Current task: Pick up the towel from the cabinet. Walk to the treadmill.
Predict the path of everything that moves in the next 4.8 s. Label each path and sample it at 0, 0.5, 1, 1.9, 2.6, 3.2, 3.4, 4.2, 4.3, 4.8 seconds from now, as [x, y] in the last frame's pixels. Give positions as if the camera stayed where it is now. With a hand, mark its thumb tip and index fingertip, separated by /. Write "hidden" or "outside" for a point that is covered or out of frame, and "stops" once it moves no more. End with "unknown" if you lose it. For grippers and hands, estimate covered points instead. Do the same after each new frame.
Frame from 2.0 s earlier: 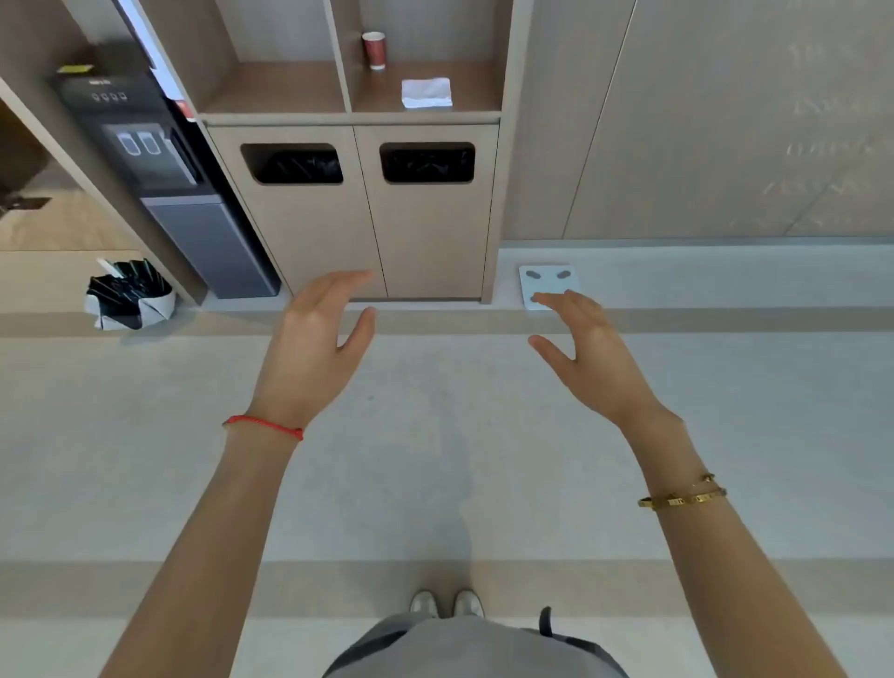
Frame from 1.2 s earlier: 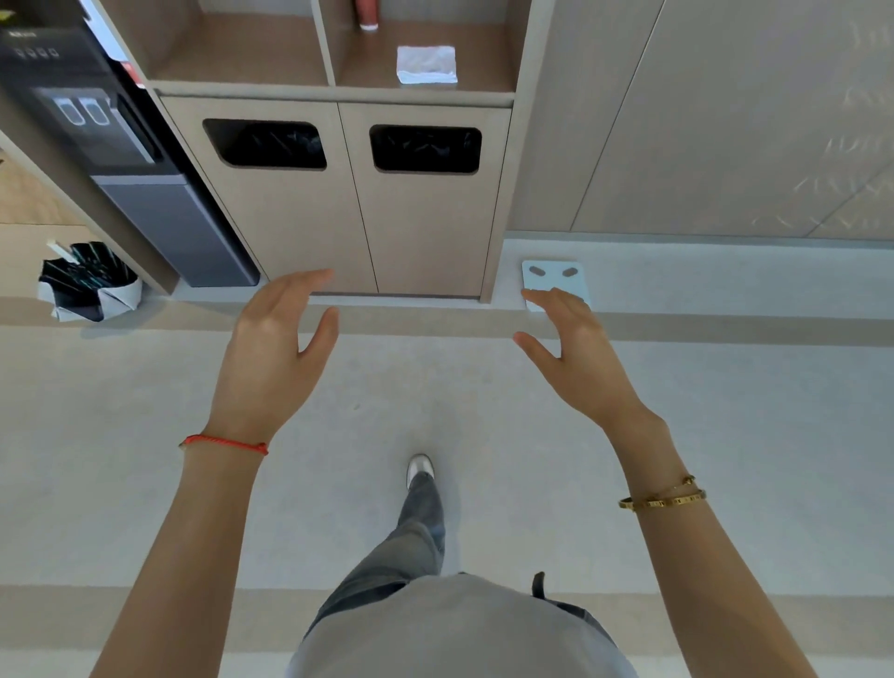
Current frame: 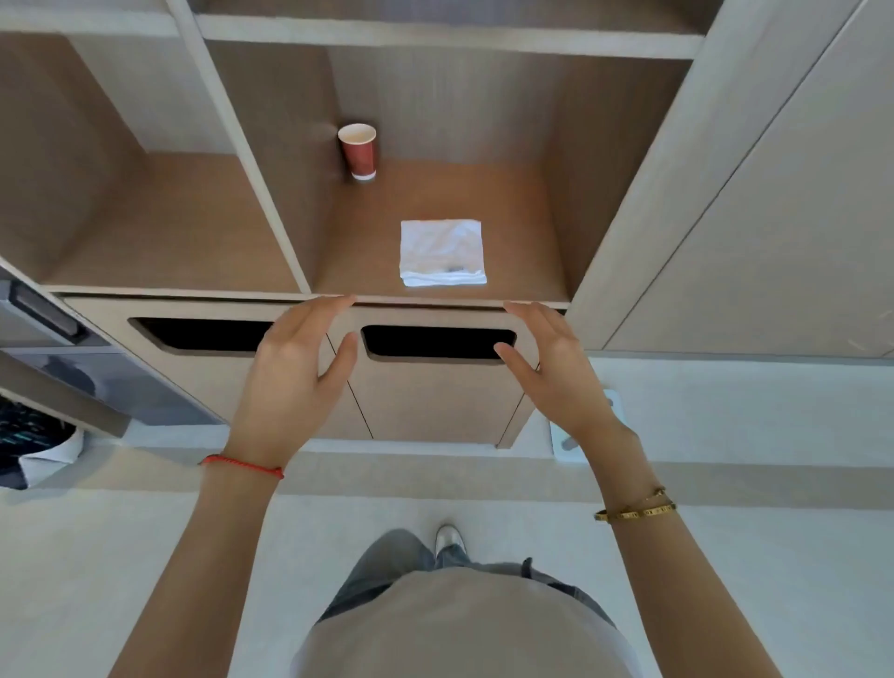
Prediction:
white folded towel: [443, 252] [443, 252] [438, 251] [465, 250] [506, 348] outside outside hidden hidden hidden
left hand: [348, 337]/[350, 299] [354, 241]/[356, 218] [371, 263]/[373, 250] [390, 262]/[391, 252] [429, 311]/[445, 301] [628, 536]/[656, 531] outside unknown
right hand: [502, 342]/[508, 306] [472, 259]/[478, 238] [454, 251]/[481, 233] [487, 249]/[497, 242] [529, 369]/[542, 358] outside outside unknown

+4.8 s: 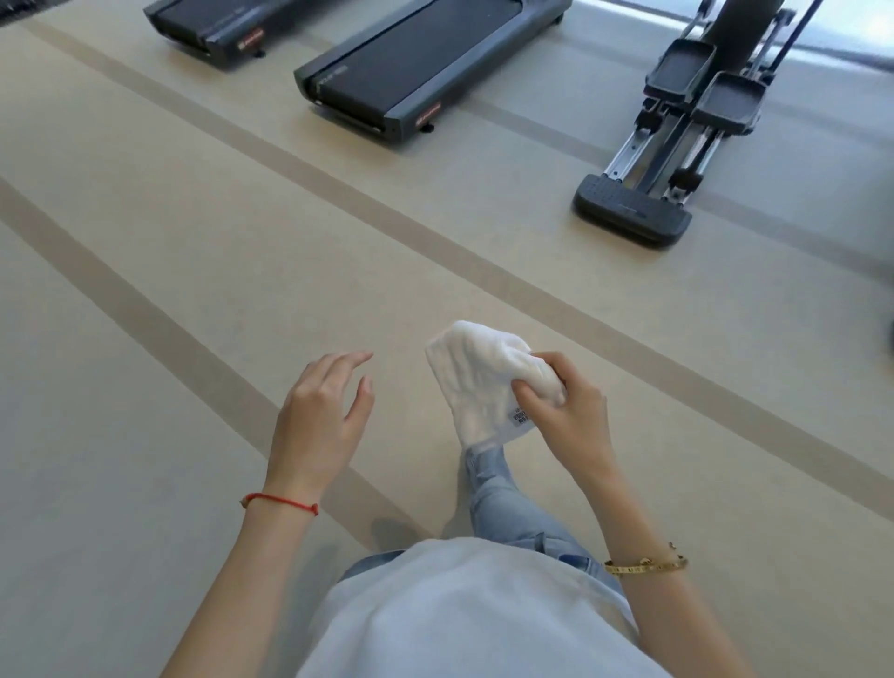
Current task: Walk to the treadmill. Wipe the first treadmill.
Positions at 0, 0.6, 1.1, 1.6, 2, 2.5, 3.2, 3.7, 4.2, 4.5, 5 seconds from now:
white folded towel: [485, 379] [526, 118] [515, 4] outside outside outside outside outside outside outside outside
left hand: [361, 380]/[365, 358] [439, 118]/[440, 110] [447, 10]/[449, 8] outside outside outside outside outside outside outside outside
right hand: [520, 386]/[522, 368] [551, 120]/[551, 107] [533, 6]/outside outside outside outside outside outside outside outside outside

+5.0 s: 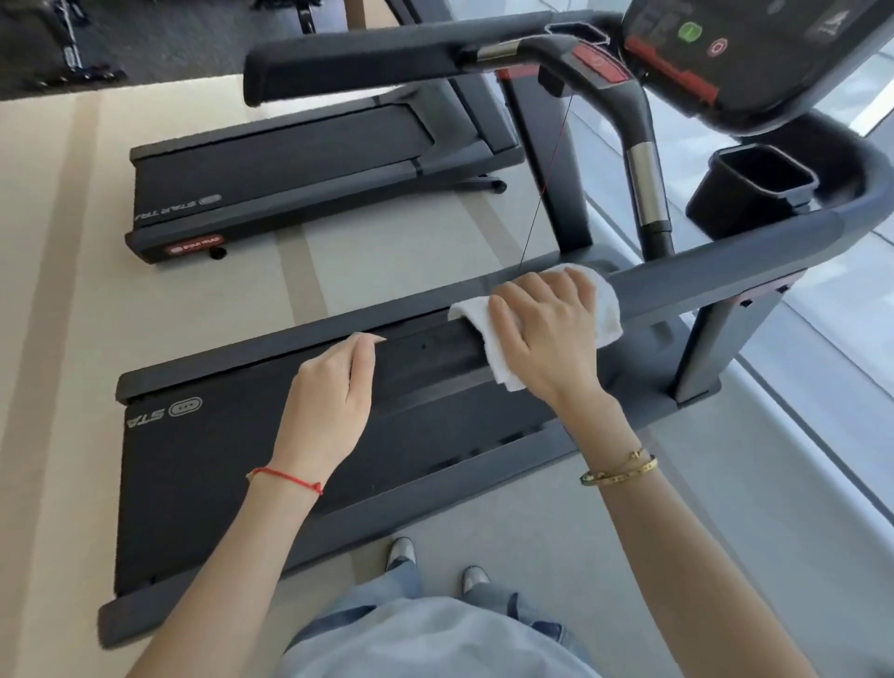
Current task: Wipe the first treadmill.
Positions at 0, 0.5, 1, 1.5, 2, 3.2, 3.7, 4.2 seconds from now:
white folded towel: [534, 322] [530, 327] [434, 347] [430, 353] [455, 344] [525, 323] [568, 313] [575, 308]
left hand: [359, 339]/[385, 345] [340, 342]/[375, 336] [328, 359]/[335, 332] [332, 363]/[332, 334] [334, 360]/[361, 355] [407, 324]/[414, 336] [456, 302]/[454, 341] [453, 298]/[448, 330]
right hand: [506, 295]/[499, 311] [498, 304]/[492, 312] [381, 322]/[409, 341] [379, 330]/[401, 351] [418, 320]/[422, 333] [501, 311]/[493, 305] [546, 279]/[547, 305] [538, 288]/[539, 302]

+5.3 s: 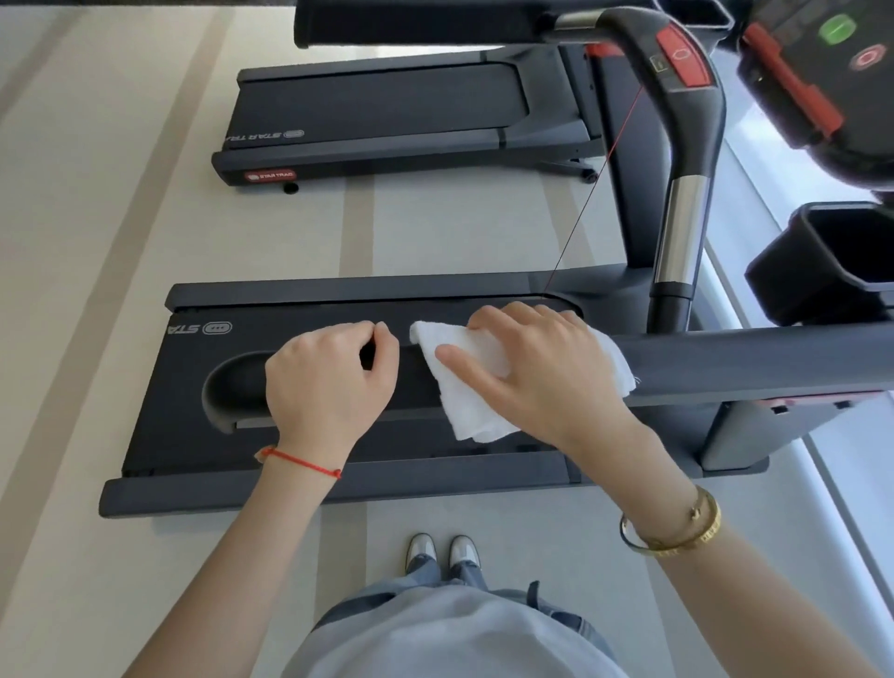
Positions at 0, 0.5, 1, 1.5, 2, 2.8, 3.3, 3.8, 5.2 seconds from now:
white folded towel: [510, 375] [550, 373] [589, 366] [600, 370] [775, 357] [830, 358] [848, 357] outside outside
left hand: [372, 324]/[362, 375] [371, 322]/[359, 377] [373, 325]/[362, 377] [457, 326]/[436, 369] [629, 315]/[610, 351] [666, 309]/[657, 360] [670, 310]/[656, 360] [786, 293]/[755, 312] [837, 241]/[806, 245]
right hand: [446, 346]/[478, 334] [517, 331]/[534, 344] [576, 329]/[568, 331] [576, 346]/[582, 326] [778, 319]/[754, 337] [808, 323]/[780, 322] [833, 338]/[815, 314] outside outside

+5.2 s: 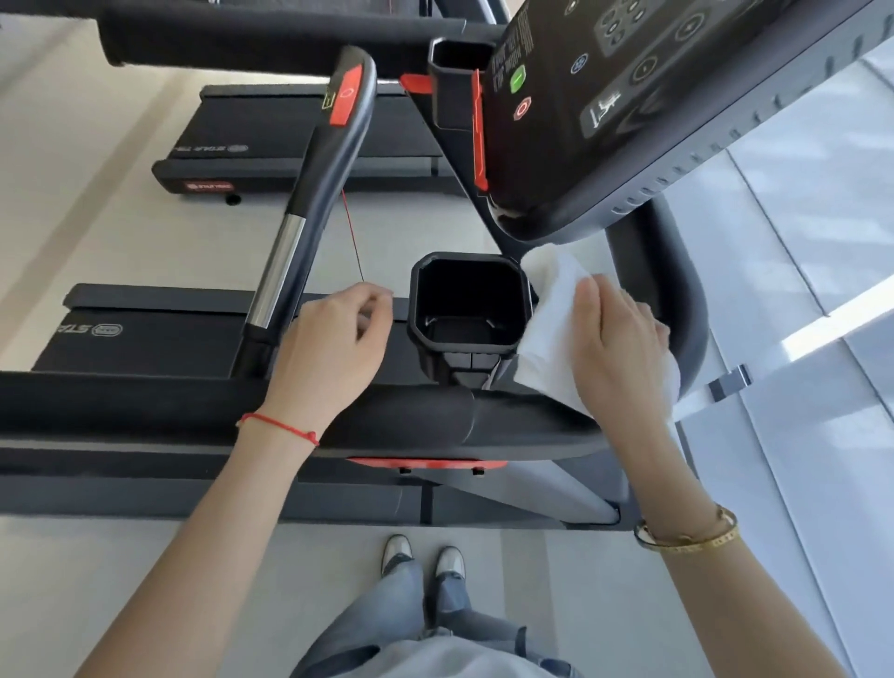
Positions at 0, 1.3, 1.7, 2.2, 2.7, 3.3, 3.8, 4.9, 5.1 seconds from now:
white folded towel: [576, 333] [510, 304] [468, 294] [480, 297] [514, 320] [513, 319] [454, 292] [518, 323] [515, 320]
left hand: [384, 292]/[394, 293] [419, 279]/[424, 295] [417, 281]/[414, 307] [417, 278]/[420, 297] [416, 277]/[420, 294] [417, 278]/[421, 293] [414, 281]/[409, 310] stops
right hand: [595, 285]/[578, 323] [495, 269]/[489, 247] [442, 259]/[427, 241] [460, 267]/[453, 239] [500, 295]/[516, 283] [500, 290]/[515, 279] [430, 263]/[430, 246] [500, 308]/[522, 303] [500, 291]/[522, 286]

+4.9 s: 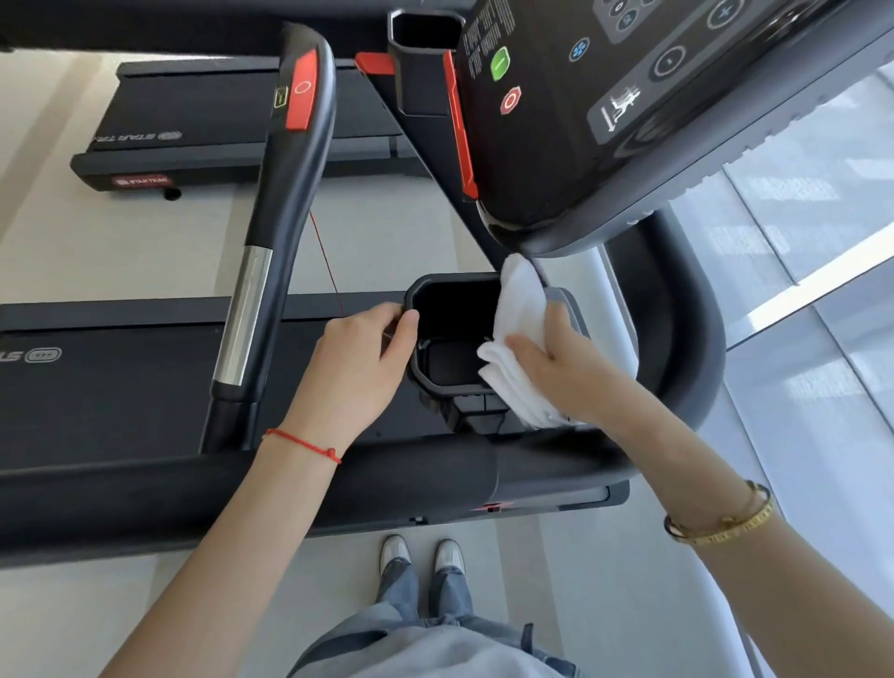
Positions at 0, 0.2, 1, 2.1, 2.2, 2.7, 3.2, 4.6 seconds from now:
white folded towel: [525, 347] [520, 342] [494, 354] [480, 342] [476, 338] [480, 350] [481, 344] [479, 366]
left hand: [411, 309]/[411, 337] [410, 308]/[407, 340] [408, 309]/[404, 349] [397, 304]/[404, 332] [398, 303]/[406, 329] [407, 310]/[415, 306] stops
right hand: [504, 331]/[527, 324] [502, 312]/[525, 304] [496, 375]/[481, 320] [459, 345]/[452, 357] [454, 340]/[452, 352] [446, 382]/[472, 354] [455, 334]/[447, 343] [451, 387]/[469, 381]

